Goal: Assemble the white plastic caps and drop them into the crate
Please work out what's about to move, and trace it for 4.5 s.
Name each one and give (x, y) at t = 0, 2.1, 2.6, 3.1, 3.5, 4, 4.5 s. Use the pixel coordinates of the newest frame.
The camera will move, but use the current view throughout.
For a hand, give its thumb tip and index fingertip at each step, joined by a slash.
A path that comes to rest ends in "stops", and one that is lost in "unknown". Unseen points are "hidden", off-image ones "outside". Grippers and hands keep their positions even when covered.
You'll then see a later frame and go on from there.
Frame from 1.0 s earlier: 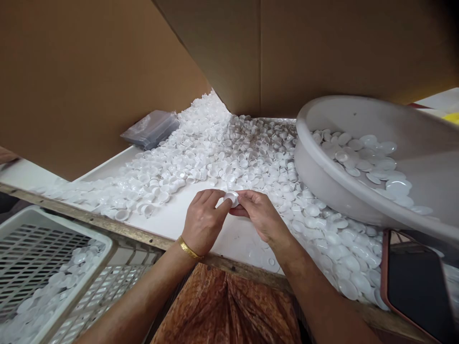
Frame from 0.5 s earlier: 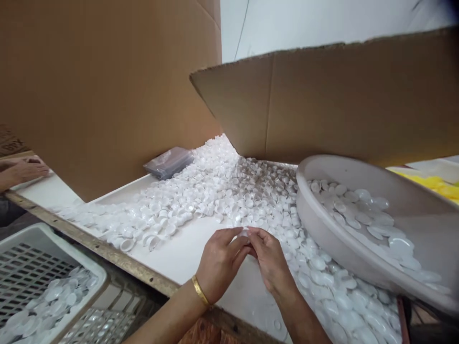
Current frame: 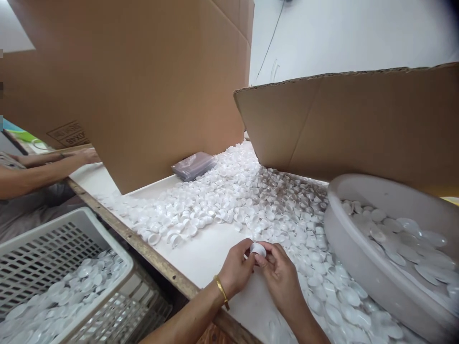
white plastic cap: (257, 250) (270, 259) (274, 248) (212, 240) hidden hidden hidden
white plastic cap: hidden hidden hidden hidden hidden (259, 235) (243, 256)
left hand: (256, 255)/(259, 257) (273, 268)/(265, 260) (273, 257)/(271, 247) (212, 246)/(206, 252) unknown

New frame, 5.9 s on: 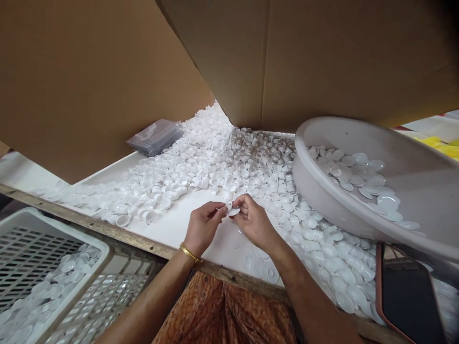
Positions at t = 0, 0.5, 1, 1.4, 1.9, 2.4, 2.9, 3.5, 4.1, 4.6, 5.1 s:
white plastic cap: (228, 207) (235, 207) (237, 206) (236, 204) (234, 205) (230, 207) (232, 203) (231, 206) (122, 207) hidden hidden
white plastic disc: hidden hidden hidden hidden hidden hidden hidden hidden (244, 227) (244, 219) (243, 211)
left hand: (227, 208)/(228, 209) (234, 214)/(237, 210) (232, 205)/(226, 195) (235, 208)/(235, 204) (230, 209)/(234, 206) (226, 212)/(230, 214) (231, 206)/(234, 204) (227, 208)/(231, 207) (126, 204)/(125, 197) (174, 215)/(179, 210) (223, 211)/(229, 212)
right hand: (236, 215)/(234, 207) (238, 214)/(238, 194) (239, 204)/(241, 187) (240, 212)/(235, 188) (234, 211)/(232, 203) (231, 214)/(231, 207) (234, 210)/(234, 202) (233, 211)/(231, 204) (255, 205)/(254, 200) (244, 232)/(243, 227) (246, 202)/(246, 205)

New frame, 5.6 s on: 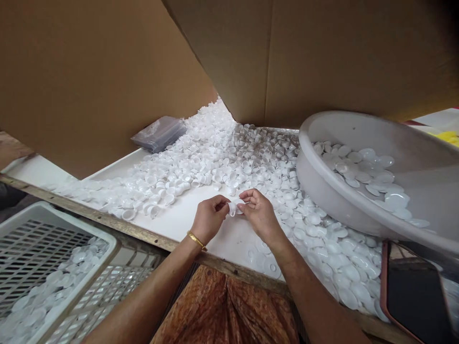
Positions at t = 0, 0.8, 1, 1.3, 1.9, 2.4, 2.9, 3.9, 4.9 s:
white plastic cap: (232, 208) (233, 201) (231, 203) (236, 206) (218, 221) (179, 207) hidden hidden hidden
left hand: (227, 208)/(232, 208) (229, 205)/(226, 191) (231, 208)/(236, 199) (234, 210)/(237, 206) (222, 222)/(227, 224) (182, 207)/(186, 201) (75, 241)/(86, 232) (151, 212)/(154, 212) (203, 215)/(206, 212)
right hand: (238, 204)/(240, 198) (235, 210)/(232, 190) (235, 214)/(228, 192) (239, 216)/(232, 196) (222, 228)/(219, 209) (231, 215)/(226, 199) (226, 203)/(222, 204) (177, 266)/(174, 272) (253, 228)/(254, 225)

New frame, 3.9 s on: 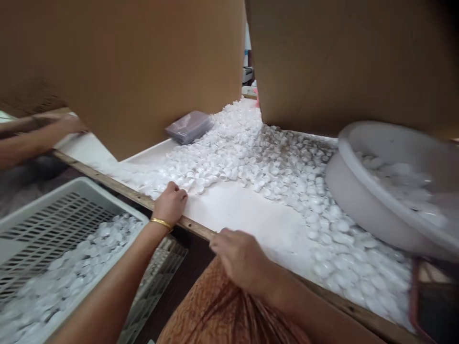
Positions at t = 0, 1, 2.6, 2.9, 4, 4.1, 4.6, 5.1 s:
white plastic cap: hidden (234, 207) (248, 198) (251, 197) hidden hidden hidden hidden
white plastic cap: hidden hidden hidden hidden hidden hidden (242, 197) (255, 196)
white plastic disc: hidden hidden hidden hidden (292, 217) (288, 217) (254, 203) (258, 196)
left hand: (187, 196)/(187, 197) (236, 206)/(237, 204) (247, 199)/(251, 194) (250, 199)/(254, 193) unknown
right hand: (220, 246)/(215, 252) (284, 224)/(285, 221) (250, 205)/(245, 191) (251, 202)/(246, 190) (298, 222)/(292, 215) (291, 218)/(287, 215) (256, 203)/(254, 197) (258, 194)/(254, 191)

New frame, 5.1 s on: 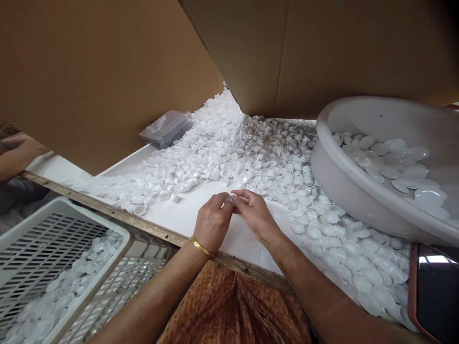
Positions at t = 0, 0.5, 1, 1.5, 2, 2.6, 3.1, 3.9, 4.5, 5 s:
white plastic cap: hidden hidden hidden hidden hidden hidden hidden (237, 204) (228, 219) (226, 210)
left hand: (232, 205)/(234, 205) (230, 199)/(230, 190) (235, 209)/(233, 203) (238, 208)/(226, 206) (239, 207)/(231, 208) unknown
right hand: (232, 197)/(230, 193) (231, 199)/(231, 191) (235, 202)/(234, 197) (231, 205)/(226, 198) (232, 204)/(233, 199) (237, 223)/(232, 204) (275, 213)/(271, 207) (248, 201)/(244, 195) (223, 210)/(222, 211) (227, 213)/(221, 207)

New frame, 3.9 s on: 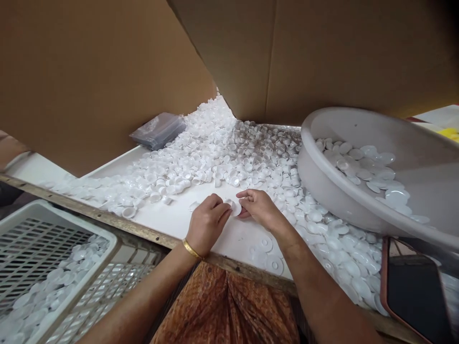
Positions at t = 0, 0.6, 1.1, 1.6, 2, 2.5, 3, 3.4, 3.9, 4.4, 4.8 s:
white plastic cap: (229, 204) (219, 219) (218, 211) (218, 215) (217, 213) hidden hidden hidden hidden hidden hidden
left hand: (229, 207)/(229, 210) (214, 223)/(220, 216) (218, 217)/(218, 215) (217, 221)/(213, 224) (215, 219)/(214, 219) unknown
right hand: (239, 202)/(235, 197) (215, 210)/(214, 212) (219, 214)/(213, 207) (220, 219)/(212, 213) (221, 216)/(211, 210) (247, 202)/(242, 198) (252, 200)/(251, 202) (233, 203)/(234, 205) (219, 223)/(220, 227) (266, 240)/(265, 232) (248, 227)/(251, 224)

